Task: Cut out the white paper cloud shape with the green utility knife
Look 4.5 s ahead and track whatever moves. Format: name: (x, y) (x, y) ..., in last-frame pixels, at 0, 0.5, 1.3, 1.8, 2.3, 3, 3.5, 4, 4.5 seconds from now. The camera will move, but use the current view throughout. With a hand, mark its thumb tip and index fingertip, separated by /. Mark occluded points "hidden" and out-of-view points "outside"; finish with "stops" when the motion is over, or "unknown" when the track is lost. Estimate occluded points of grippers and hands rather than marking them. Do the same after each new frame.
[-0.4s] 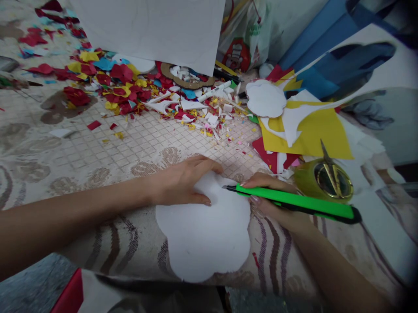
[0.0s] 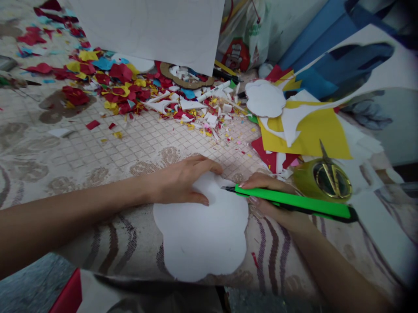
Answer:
left hand: (208, 201)/(222, 176) (207, 200)/(222, 177) (207, 200)/(222, 178) (207, 201)/(223, 178) (207, 201)/(221, 176) (203, 200)/(218, 174) (213, 208)/(225, 183) (212, 207)/(226, 185) (210, 208)/(223, 182)
right hand: (249, 196)/(241, 190) (251, 198)/(241, 189) (254, 200)/(240, 192) (259, 201)/(240, 193) (258, 203)/(240, 193) (255, 200)/(246, 188) (256, 199)/(245, 188) (255, 199)/(243, 190) (252, 203)/(241, 193)

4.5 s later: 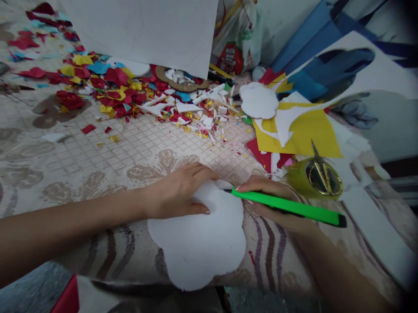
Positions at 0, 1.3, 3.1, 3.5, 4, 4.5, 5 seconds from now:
green utility knife: (287, 206) (301, 238) (277, 183) (273, 187) (262, 187) (286, 189) (277, 189)
large white paper cloud shape: (197, 233) (198, 234) (204, 220) stops
small white paper sliver: hidden hidden (181, 151) (194, 137) hidden hidden hidden
left hand: (207, 209)/(220, 183) (207, 210)/(218, 184) (196, 153)/(193, 146) (205, 145)/(205, 135) (213, 258)/(234, 237) (214, 280)/(240, 235) (224, 277)/(238, 231)
right hand: (248, 202)/(237, 193) (256, 218)/(249, 204) (251, 165)/(249, 155) (251, 166)/(249, 157) (242, 169)/(241, 160) (268, 173)/(246, 160) (240, 179)/(238, 168)

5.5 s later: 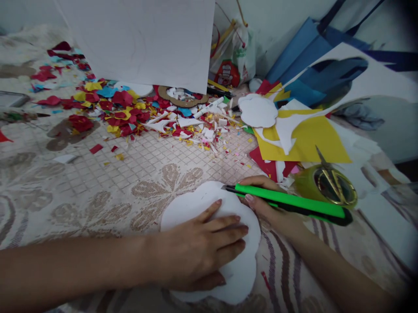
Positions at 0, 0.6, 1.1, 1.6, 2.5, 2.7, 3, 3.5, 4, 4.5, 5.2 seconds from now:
green utility knife: (290, 202) (286, 203) (286, 206) (291, 209) (288, 226) (294, 223) (293, 216) (291, 215) (287, 215) (287, 218) (300, 218)
left hand: (226, 285)/(248, 250) (227, 283)/(247, 249) (227, 284)/(247, 250) (227, 285)/(248, 249) (230, 285)/(245, 242) (231, 286)/(246, 242) (228, 287)/(247, 242) stops
right hand: (244, 195)/(240, 186) (242, 195)/(236, 189) (242, 198)/(235, 192) (246, 200)/(239, 193) (243, 209)/(232, 198) (247, 207)/(237, 197) (246, 203)/(240, 191) (245, 205)/(236, 194) (244, 205)/(234, 196) (245, 208)/(235, 199) (251, 205)/(243, 195)

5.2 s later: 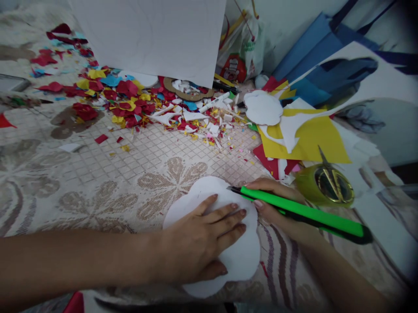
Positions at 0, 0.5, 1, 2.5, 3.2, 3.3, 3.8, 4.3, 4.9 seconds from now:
green utility knife: (302, 212) (299, 223) (304, 227) (319, 241) (306, 217) (305, 217) (307, 213) (305, 206) (304, 205)
left hand: (227, 271)/(247, 231) (229, 270)/(242, 223) (231, 272)/(242, 224) (228, 264)/(239, 225) (228, 265)/(239, 227) (228, 265)/(239, 227) (227, 263)/(238, 227) (222, 259)/(239, 226) (222, 261)/(239, 226)
right hand: (254, 199)/(248, 190) (250, 202)/(242, 191) (253, 203)/(245, 193) (257, 207)/(250, 199) (257, 207)/(249, 197) (258, 207)/(249, 198) (259, 207)/(251, 196) (262, 205)/(253, 196) (264, 207)/(251, 198)

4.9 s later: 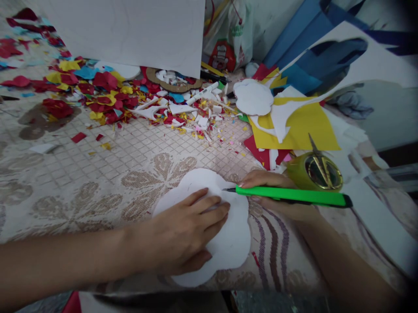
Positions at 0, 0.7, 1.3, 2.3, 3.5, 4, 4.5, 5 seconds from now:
green utility knife: (292, 195) (291, 195) (295, 198) (293, 197) (308, 209) (311, 211) (296, 209) (303, 207)
right hand: (253, 198)/(240, 190) (255, 200)/(240, 190) (255, 199)/(242, 190) (252, 202)/(240, 191) (256, 202)/(248, 193) (257, 201)/(248, 194) (251, 202)/(240, 192) (255, 198)/(246, 190)

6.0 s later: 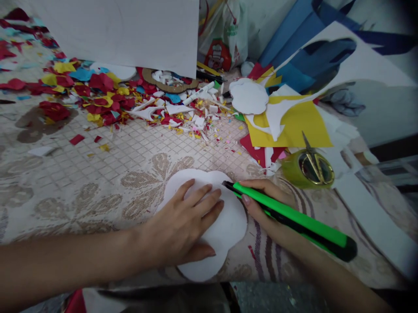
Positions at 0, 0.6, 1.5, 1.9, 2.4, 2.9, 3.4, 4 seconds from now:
green utility knife: (291, 220) (290, 233) (294, 244) (293, 261) (294, 269) (310, 250) (305, 245) (304, 239)
left hand: (212, 251)/(220, 209) (210, 255)/(223, 208) (214, 258)/(221, 204) (217, 260)/(220, 207) (219, 259)/(221, 204) (216, 253)/(219, 206) (212, 239)/(221, 204) (212, 238)/(221, 205)
right hand: (243, 198)/(240, 187) (245, 203)/(239, 194) (246, 208)/(241, 198) (246, 214)/(242, 204) (247, 218)/(245, 209) (258, 220)/(254, 206) (257, 221)/(249, 209) (257, 218)/(249, 209)

